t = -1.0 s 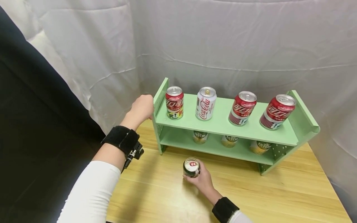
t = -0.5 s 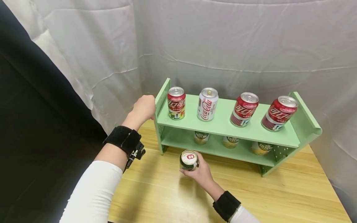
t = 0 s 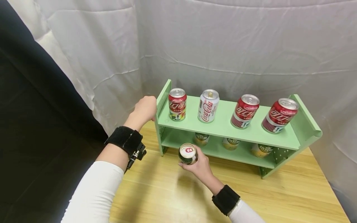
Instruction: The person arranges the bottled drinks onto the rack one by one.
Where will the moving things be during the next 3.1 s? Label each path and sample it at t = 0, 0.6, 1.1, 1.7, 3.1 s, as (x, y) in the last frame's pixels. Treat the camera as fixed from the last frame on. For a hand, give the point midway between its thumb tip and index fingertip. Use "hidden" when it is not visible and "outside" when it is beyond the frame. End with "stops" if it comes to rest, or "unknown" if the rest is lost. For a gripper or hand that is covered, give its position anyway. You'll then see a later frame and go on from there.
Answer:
green and gold drink can: (188, 155) (181, 145) (181, 140) (177, 134) (177, 134)
right hand: (186, 155) (179, 145) (180, 142) (177, 135) unknown

